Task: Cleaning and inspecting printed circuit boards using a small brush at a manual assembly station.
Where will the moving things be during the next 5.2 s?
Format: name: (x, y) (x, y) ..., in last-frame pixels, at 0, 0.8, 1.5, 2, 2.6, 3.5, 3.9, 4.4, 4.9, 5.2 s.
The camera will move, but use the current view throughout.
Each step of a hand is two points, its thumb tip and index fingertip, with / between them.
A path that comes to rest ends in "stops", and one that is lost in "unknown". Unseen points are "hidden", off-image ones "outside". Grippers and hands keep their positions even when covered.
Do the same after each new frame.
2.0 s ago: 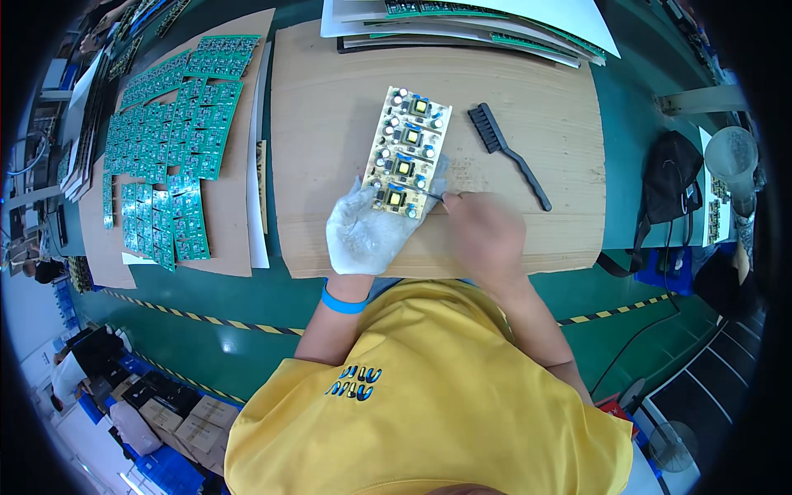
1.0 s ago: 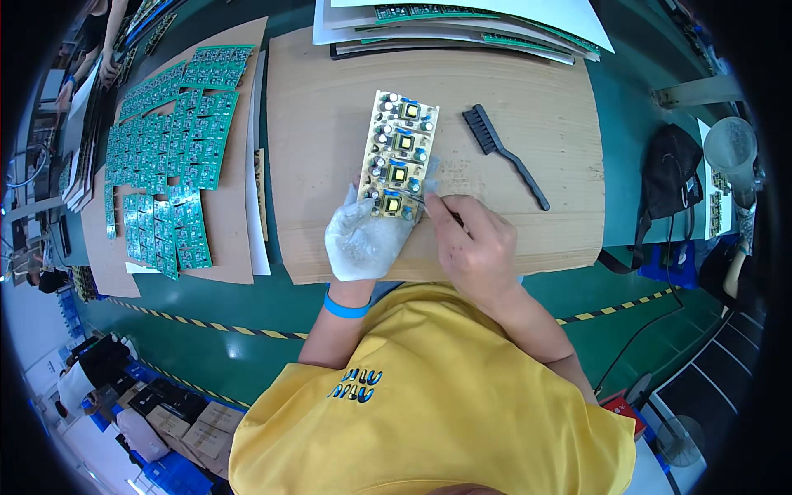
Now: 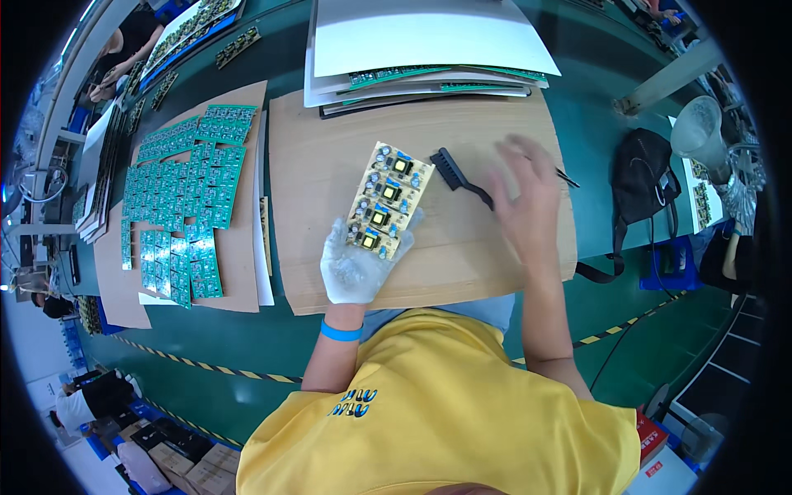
circuit board panel with yellow transformers: (389, 200) (390, 199) (389, 199) (390, 199) (394, 196) (481, 21) (491, 3) (487, 13) (465, 9) (477, 5)
metal tweezers: (554, 171) (440, 197) (437, 195) (434, 193) (513, 166) (525, 167) stops
left hand: (330, 220)/(379, 193) (338, 219)/(372, 194) (341, 220)/(376, 194) (344, 220)/(374, 192) (350, 224)/(378, 195) (389, 249)/(383, 235) (380, 247)/(378, 236) (381, 246)/(378, 235) (382, 247)/(376, 236) (365, 252)/(355, 238)
right hand: (498, 170)/(502, 145) (451, 206)/(444, 193) (444, 203)/(438, 194) (442, 200)/(434, 191) (491, 169)/(495, 147) (525, 0)/(501, 10) outside/(489, 2) outside/(487, 10) (492, 27)/(484, 10) (497, 13)/outside

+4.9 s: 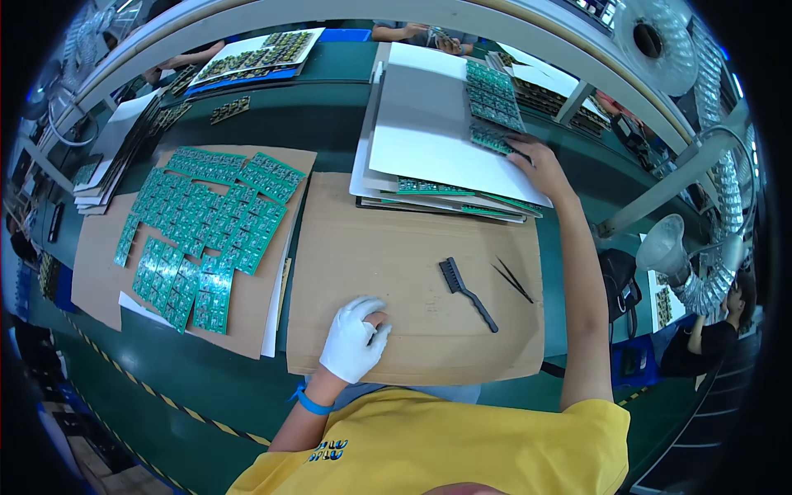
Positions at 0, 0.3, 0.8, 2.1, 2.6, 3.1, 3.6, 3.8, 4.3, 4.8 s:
circuit board panel with yellow transformers: (214, 296) (214, 296) (216, 293) (409, 309) (407, 314) (408, 309) (409, 313) (405, 316) (421, 303) (417, 315)
black cleaning brush: (468, 293) (468, 293) (463, 289) (442, 302) (407, 344) (429, 322) (483, 286) (494, 291) stops
left hand: (385, 328)/(383, 318) (373, 329)/(368, 315) (239, 320)/(199, 305) (423, 333)/(390, 279) (425, 333)/(393, 288) (425, 339)/(394, 289) (413, 352)/(392, 284) (408, 344)/(391, 287) (392, 306)/(393, 301) (389, 306)/(399, 294)
right hand: (511, 159)/(509, 142) (519, 149)/(522, 130) (466, 296)/(475, 285) (448, 307)/(444, 293) (446, 314)/(438, 307) (473, 309)/(465, 298) (482, 304)/(483, 281) (453, 319)/(453, 291) (459, 296)/(420, 305) (455, 305)/(438, 308)

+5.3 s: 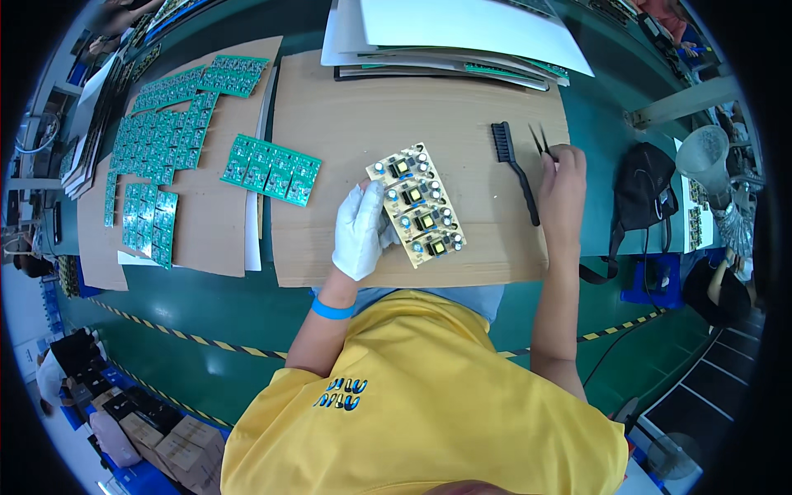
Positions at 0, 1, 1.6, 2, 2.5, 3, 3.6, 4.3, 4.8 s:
circuit board panel with yellow transformers: (416, 204) (397, 216) (397, 217) stops
metal tweezers: (546, 150) (416, 196) (416, 197) (418, 197) (412, 197) (410, 196) (406, 197) (403, 200) (402, 204)
left hand: (376, 184)/(393, 175) (360, 166)/(403, 150) (361, 169)/(405, 155) (360, 170)/(404, 157) (355, 172)/(400, 158) (355, 170)/(395, 157) (349, 177)/(387, 158) (352, 176)/(392, 158) (354, 178)/(393, 161)
right hand: (547, 156)/(551, 152) (436, 205)/(436, 195) (433, 204)/(432, 196) (435, 205)/(432, 197) (428, 209)/(423, 200) (425, 208)/(423, 199) (419, 209)/(419, 200) (419, 214)/(415, 201) (422, 216)/(416, 207)

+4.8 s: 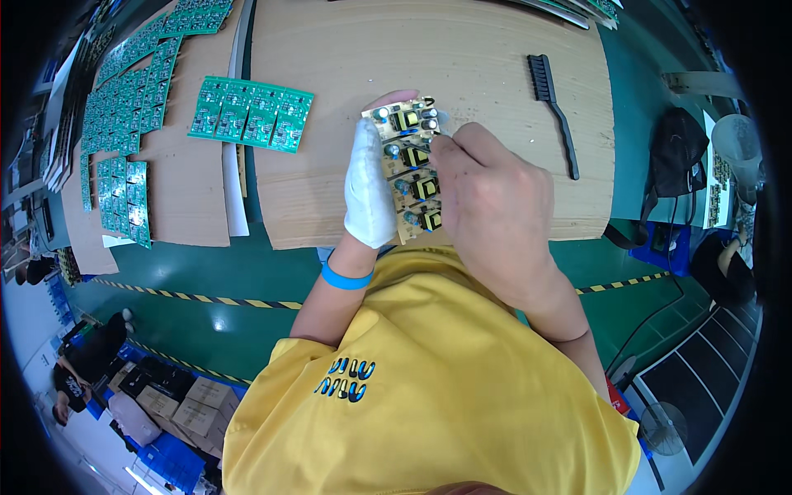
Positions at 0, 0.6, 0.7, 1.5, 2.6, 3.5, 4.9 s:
circuit board panel with yellow transformers: (411, 168) (399, 157) (400, 157) (399, 158) (395, 156) (394, 154) (584, 3)
metal tweezers: (427, 147) (491, 168) (475, 193) (435, 194) (424, 194) (412, 183) (521, 130)
left hand: (357, 113)/(407, 92) (337, 109)/(390, 79) (337, 109)/(389, 79) (337, 110)/(396, 80) (336, 108)/(394, 80) (337, 105)/(392, 79) outside
right hand: (448, 162)/(441, 151) (493, 177)/(498, 160) (486, 197)/(488, 181) (465, 221)/(455, 202) (456, 218)/(441, 198) (440, 205)/(430, 190) (602, 27)/outside

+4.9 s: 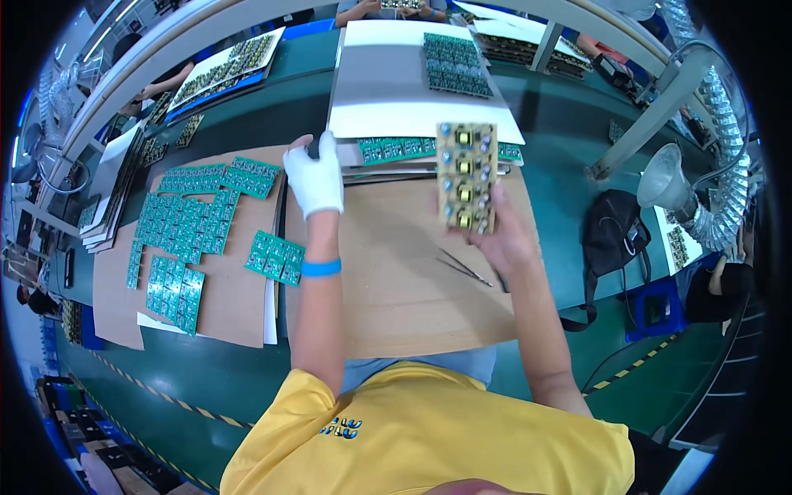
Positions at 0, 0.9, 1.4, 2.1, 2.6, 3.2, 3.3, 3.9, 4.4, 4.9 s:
circuit board panel with yellow transformers: (467, 177) (467, 107) (470, 114) (460, 109) (454, 85) (460, 86) (467, 93) stops
circuit board panel with yellow transformers: (277, 257) (277, 257) (277, 257) (277, 257) (277, 257) (277, 257) (277, 257) (288, 263) (370, 265) (389, 275)
black cleaning brush: (501, 281) (501, 281) (501, 281) (501, 281) (501, 281) (501, 281) (501, 281) (477, 250) (469, 259) (448, 260)
metal tweezers: (465, 267) (465, 267) (465, 267) (465, 267) (465, 267) (465, 267) (465, 267) (465, 267) (463, 262) (514, 231)
left hand: (324, 132)/(309, 134) (332, 121)/(331, 118) (369, 141)/(334, 117) (395, 162)/(375, 132) (400, 162)/(381, 132) (398, 159)/(383, 131) (401, 160)/(384, 128) (281, 266)/(253, 245) (356, 278)/(337, 258) (401, 308)/(356, 250)
right hand: (494, 180)/(453, 174) (471, 126)/(487, 98) (483, 172)/(500, 120) (457, 127)/(457, 94) (463, 105)/(461, 77) (466, 104)/(478, 75) (469, 104)/(481, 78) (488, 247)/(502, 249) (470, 266)/(477, 251) (454, 269)/(453, 247)

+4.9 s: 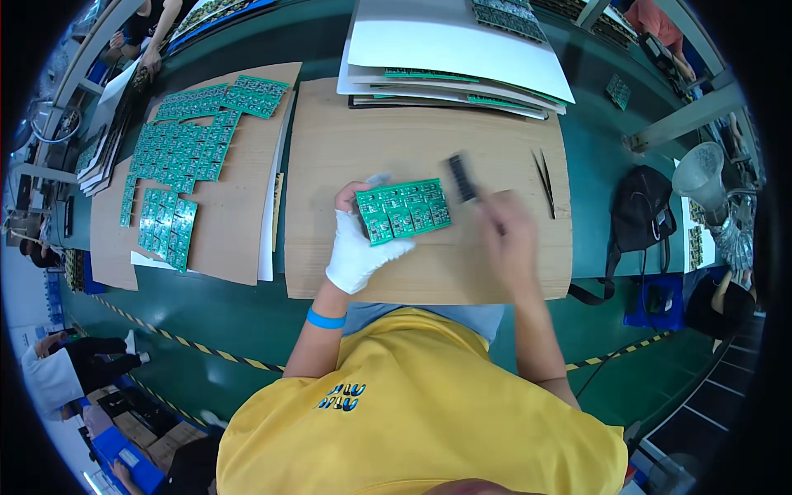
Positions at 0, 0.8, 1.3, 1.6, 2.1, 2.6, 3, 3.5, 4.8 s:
circuit board panel with yellow transformers: (403, 210) (415, 223) (406, 219) (406, 223) (426, 194) (424, 197) (418, 201) (392, 219) (389, 221)
green circuit board panel: (618, 92) (618, 92) (618, 92) (618, 92) (618, 92) (618, 92) (618, 92) (581, 75) (526, 161)
black cleaning brush: (478, 200) (464, 208) (463, 219) (498, 201) (514, 196) stops
left hand: (414, 249)/(368, 179) (429, 262)/(397, 201) (423, 258)/(386, 199) (415, 253)/(381, 200) (371, 193)/(398, 188) (367, 195)/(397, 186) (390, 206)/(397, 189) (363, 211)/(377, 190) (358, 202)/(375, 189)
right hand: (477, 212)/(479, 187) (461, 242)/(439, 212) (474, 236)/(452, 207) (502, 219)/(490, 193) (453, 219)/(465, 180) (454, 220)/(462, 181) (457, 220)/(464, 183) (550, 81)/(559, 72) (515, 206)/(511, 188)

